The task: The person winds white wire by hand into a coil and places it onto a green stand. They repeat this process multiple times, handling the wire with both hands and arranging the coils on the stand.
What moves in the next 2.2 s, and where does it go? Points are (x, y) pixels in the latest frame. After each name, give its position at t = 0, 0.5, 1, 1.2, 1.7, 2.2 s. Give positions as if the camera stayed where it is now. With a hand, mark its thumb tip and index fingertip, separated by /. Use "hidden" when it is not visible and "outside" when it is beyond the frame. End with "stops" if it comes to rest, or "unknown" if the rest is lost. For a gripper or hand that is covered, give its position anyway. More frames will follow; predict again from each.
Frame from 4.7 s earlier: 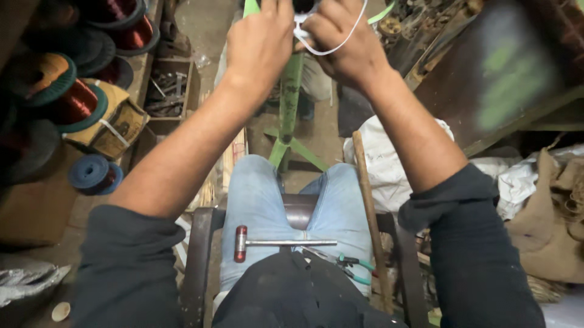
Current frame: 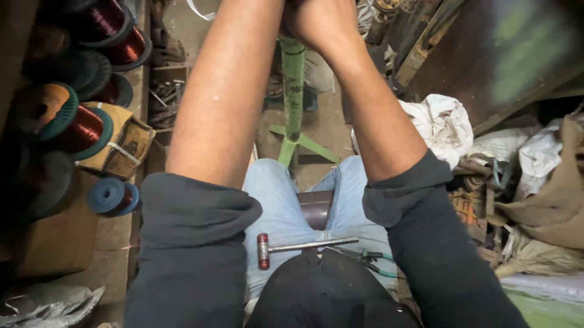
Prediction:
motor stator with white wire coils on green swivel mount: hidden hidden outside outside (318, 3) outside

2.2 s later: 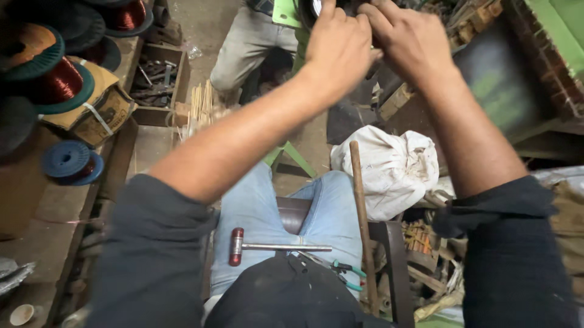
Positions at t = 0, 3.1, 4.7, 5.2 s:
left hand: (371, 47)/(353, 31) (303, 35)/(316, 19) unknown
right hand: (376, 29)/(367, 13) (321, 41)/(331, 13) (296, 231)/(296, 218) (326, 199)/(329, 188)

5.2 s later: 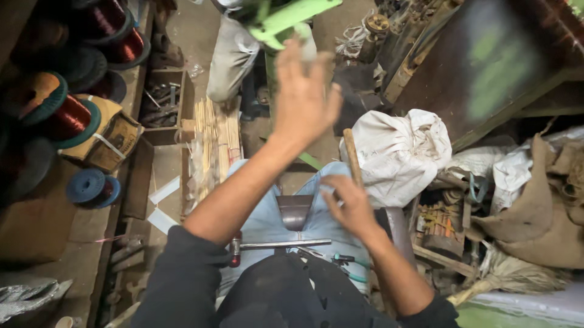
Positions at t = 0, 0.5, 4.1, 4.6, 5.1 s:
motor stator with white wire coils on green swivel mount: (278, 11) (263, 6) (292, 14) (277, 7) (275, 5)
left hand: (332, 85)/(325, 54) (266, 49)/(263, 16) (272, 28)/outside (279, 46)/(290, 22) (277, 44)/(288, 18)
right hand: (323, 192)/(323, 181) (320, 76)/(319, 49) (313, 14)/(316, 4) (323, 25)/(310, 17) (314, 37)/(308, 15)

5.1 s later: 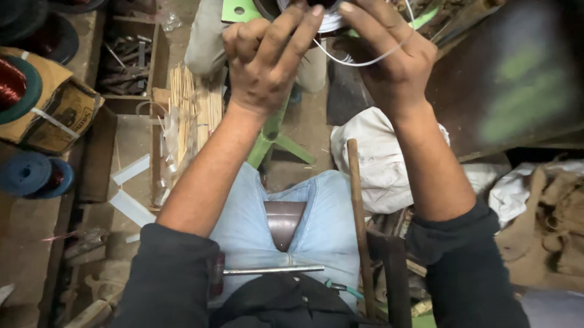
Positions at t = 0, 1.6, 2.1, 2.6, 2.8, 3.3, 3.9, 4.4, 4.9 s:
motor stator with white wire coils on green swivel mount: (324, 13) hidden (320, 39) stops
right hand: (349, 42)/(351, 15) (335, 232)/(333, 220) (337, 224)/(335, 218) (339, 222)/(338, 216) (335, 224)/(335, 219) (322, 220)/(323, 208) (312, 218)/(311, 205) (300, 223)/(299, 211) (328, 199)/(326, 194)

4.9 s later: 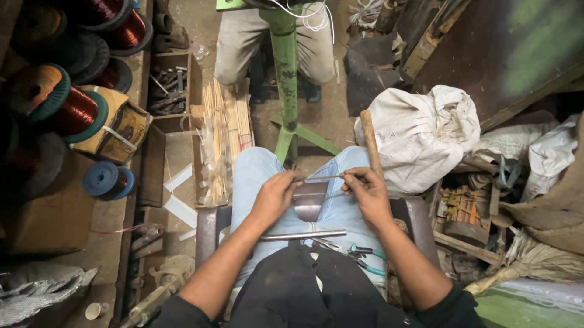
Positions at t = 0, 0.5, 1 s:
thin metal strip tool: (319, 178) (312, 173) (315, 158)
left hand: (300, 184)/(298, 177) (291, 171)/(287, 169) (310, 158)/(308, 153)
right hand: (349, 177)/(347, 173) (338, 180)/(338, 176) (321, 172)/(322, 164)

